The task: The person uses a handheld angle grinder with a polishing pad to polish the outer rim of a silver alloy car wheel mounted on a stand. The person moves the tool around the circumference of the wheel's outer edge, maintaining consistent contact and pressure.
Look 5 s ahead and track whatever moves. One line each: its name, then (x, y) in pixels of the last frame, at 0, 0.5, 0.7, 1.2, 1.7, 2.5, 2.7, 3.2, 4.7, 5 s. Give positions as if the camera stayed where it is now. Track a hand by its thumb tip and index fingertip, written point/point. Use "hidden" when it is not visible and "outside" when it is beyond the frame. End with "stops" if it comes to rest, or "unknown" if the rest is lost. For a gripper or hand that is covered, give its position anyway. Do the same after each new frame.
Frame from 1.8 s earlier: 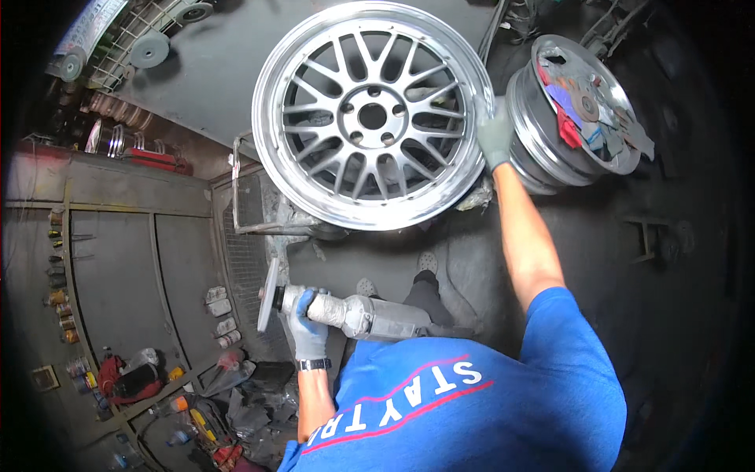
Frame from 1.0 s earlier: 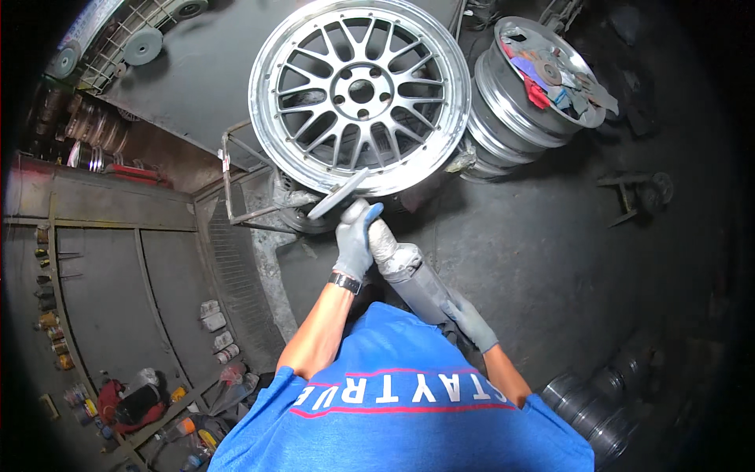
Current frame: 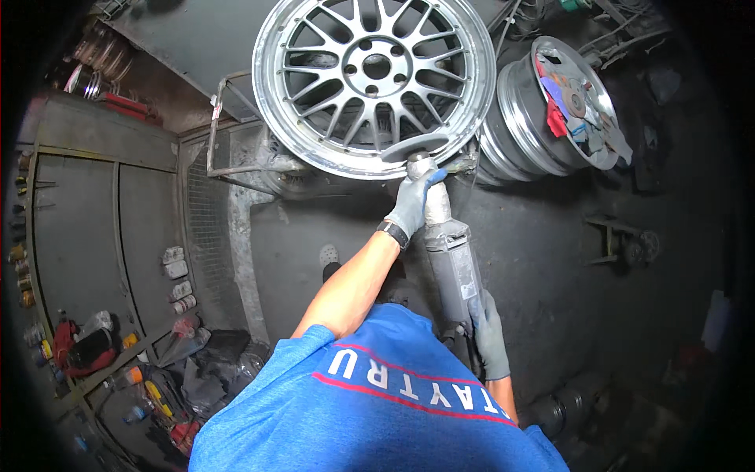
grey grinder with polishing disc: (447, 238) (378, 245) (384, 247) (479, 223) (498, 213) (391, 250) (422, 248) (522, 187) (333, 268) (327, 282)
left hand: (440, 172)/(434, 172) (387, 180)/(383, 177) (390, 180)/(385, 175) (462, 162)/(456, 159) (473, 150)/(469, 150) (397, 185)/(393, 180) (421, 184)/(416, 178) (487, 131)/(485, 131) (290, 230)/(293, 225) (273, 261)/(274, 256)
right hand: (473, 299)/(473, 290) (398, 311)/(392, 302) (408, 309)/(401, 299) (516, 276)/(513, 267) (536, 265)/(535, 253) (414, 309)/(406, 299) (449, 305)/(445, 293) (566, 236)/(568, 221) (467, 155)/(472, 157) (475, 41)/(492, 44)

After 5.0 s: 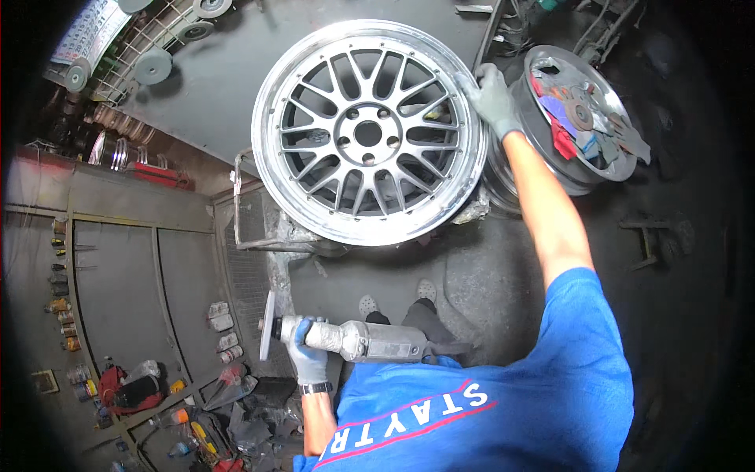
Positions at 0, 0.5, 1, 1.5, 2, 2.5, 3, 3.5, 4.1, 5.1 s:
grey grinder with polishing disc: (356, 340) (351, 350) (365, 330) (453, 293) (488, 272) (424, 304) (430, 304) (525, 241) (481, 285) (383, 326)
left hand: (304, 325)/(306, 320) (295, 336)/(301, 333) (327, 297)/(330, 293) (434, 239)/(430, 227) (466, 211)/(464, 213) (423, 241)/(420, 240) (426, 242)/(421, 237) (485, 188)/(485, 186) (463, 224)/(459, 222) (354, 295)/(356, 288)
right hand: (463, 78)/(482, 75) (471, 116)/(484, 119) (413, 341)/(418, 323) (494, 341)/(488, 330) (527, 325)/(526, 314) (449, 361)/(449, 350) (460, 356)/(453, 347) (571, 284)/(574, 267) (515, 335)/(516, 322) (447, 314)/(449, 308)

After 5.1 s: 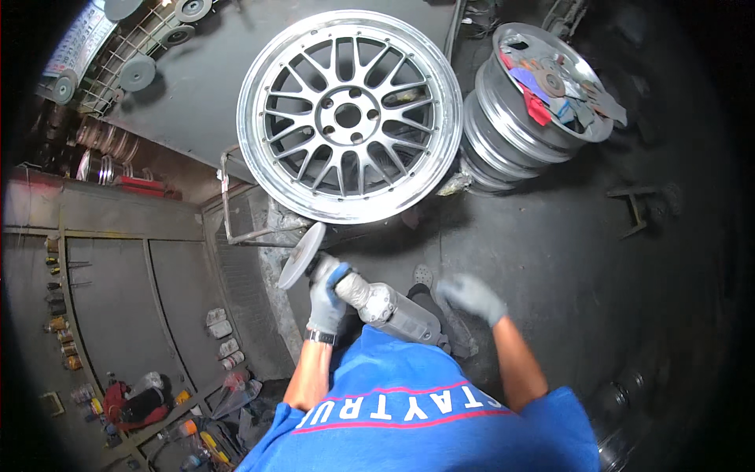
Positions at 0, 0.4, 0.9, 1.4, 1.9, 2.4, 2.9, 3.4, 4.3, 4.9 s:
grey grinder with polishing disc: (379, 303) (367, 330) (355, 335) (362, 313) (441, 268) (476, 243) (419, 280) (387, 286) (507, 211) (415, 284)
left hand: (347, 275)/(348, 268) (311, 322)/(315, 319) (302, 324)/(305, 321) (328, 286)/(326, 277) (417, 209)/(412, 207) (447, 185)/(444, 188) (413, 218)/(409, 217) (385, 224)/(382, 221) (462, 162)/(461, 161) (408, 221)/(406, 218)
right hand: (441, 285)/(443, 281) (426, 57)/(444, 53) (449, 113)/(460, 119) (409, 337)/(407, 320) (487, 313)/(480, 300) (518, 290)/(516, 279) (441, 337)/(445, 324) (412, 340)/(406, 329) (554, 252)/(554, 236) (439, 338)/(440, 327)

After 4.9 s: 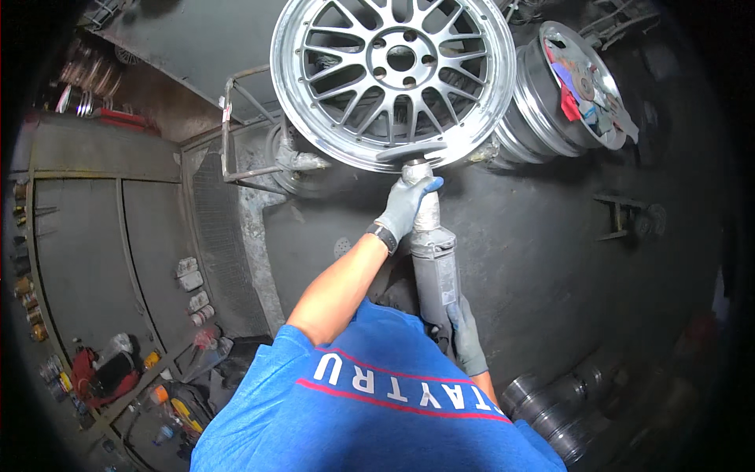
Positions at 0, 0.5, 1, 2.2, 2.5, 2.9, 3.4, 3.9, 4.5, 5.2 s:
grey grinder with polishing disc: (433, 245) (396, 254) (371, 269) (353, 273) (395, 257) (474, 224) (483, 222) (416, 244) (437, 241) (543, 177)
left hand: (437, 179)/(432, 176) (392, 201)/(390, 193) (327, 246)/(330, 236) (318, 241)/(317, 234) (383, 207)/(381, 204) (455, 175)/(454, 165) (472, 159)/(468, 163) (426, 180)/(420, 180) (439, 177)/(433, 177) (505, 124)/(502, 126)
right hand: (452, 303)/(448, 292) (416, 306)/(419, 286) (490, 128)/(498, 130) (421, 231)/(424, 227) (426, 301)/(421, 283) (513, 276)/(504, 265) (511, 279)/(511, 266) (433, 307)/(431, 295) (461, 299)/(459, 286) (584, 221)/(583, 203)

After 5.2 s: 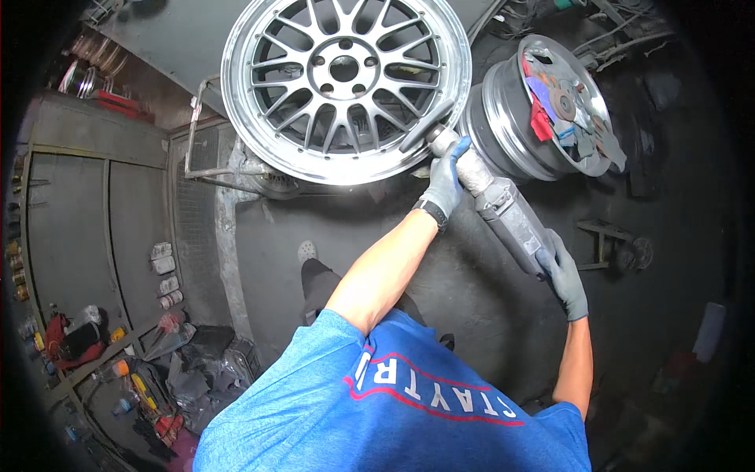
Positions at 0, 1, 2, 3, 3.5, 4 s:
grey grinder with polishing disc: (498, 201) (355, 257) (496, 197) (326, 268) (295, 266) (289, 287)
left hand: (461, 141)/(459, 143) (366, 192)/(364, 190) (464, 136)/(467, 137) (324, 211)/(324, 210) (255, 233)/(260, 227) (233, 270)/(242, 270)
right hand: (540, 253)/(544, 233) (373, 319)/(373, 306) (539, 253)/(546, 232) (343, 324)/(355, 302) (431, 168)/(436, 170) (446, 47)/(461, 54)

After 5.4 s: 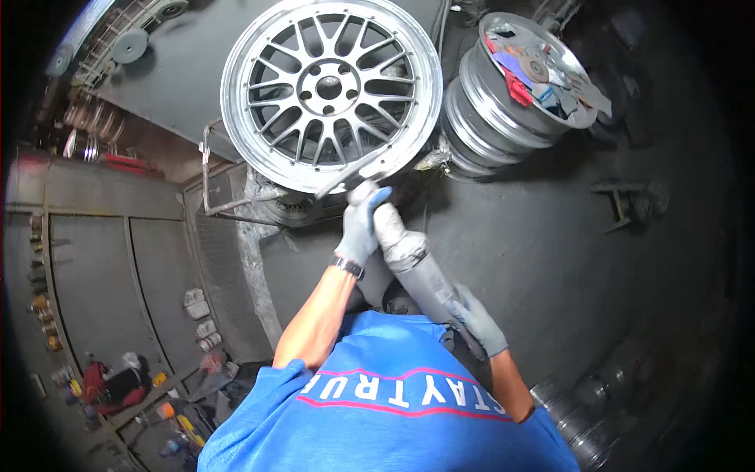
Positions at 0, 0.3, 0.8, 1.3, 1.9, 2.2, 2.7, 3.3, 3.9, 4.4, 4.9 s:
grey grinder with polishing disc: (406, 253) (446, 221) (404, 246) (392, 250) (446, 217) (416, 239) (372, 253) (450, 217) (454, 213) (403, 245) (466, 210)
left hand: (384, 205)/(379, 195) (421, 158)/(420, 165) (396, 183)/(395, 185) (384, 190)/(380, 190) (426, 154)/(424, 158) (406, 175)/(404, 178) (369, 189)/(367, 192) (420, 157)/(425, 162) (425, 153)/(426, 157) (388, 183)/(386, 185) (434, 151)/(433, 153)
right hand: (447, 303)/(447, 284) (483, 283)/(482, 269) (427, 309)/(436, 294) (421, 307)/(427, 293) (478, 273)/(482, 263) (441, 301)/(452, 287) (398, 317)/(405, 305) (490, 271)/(495, 257) (494, 266)/(501, 250) (439, 301)/(442, 290) (502, 262)/(508, 243)

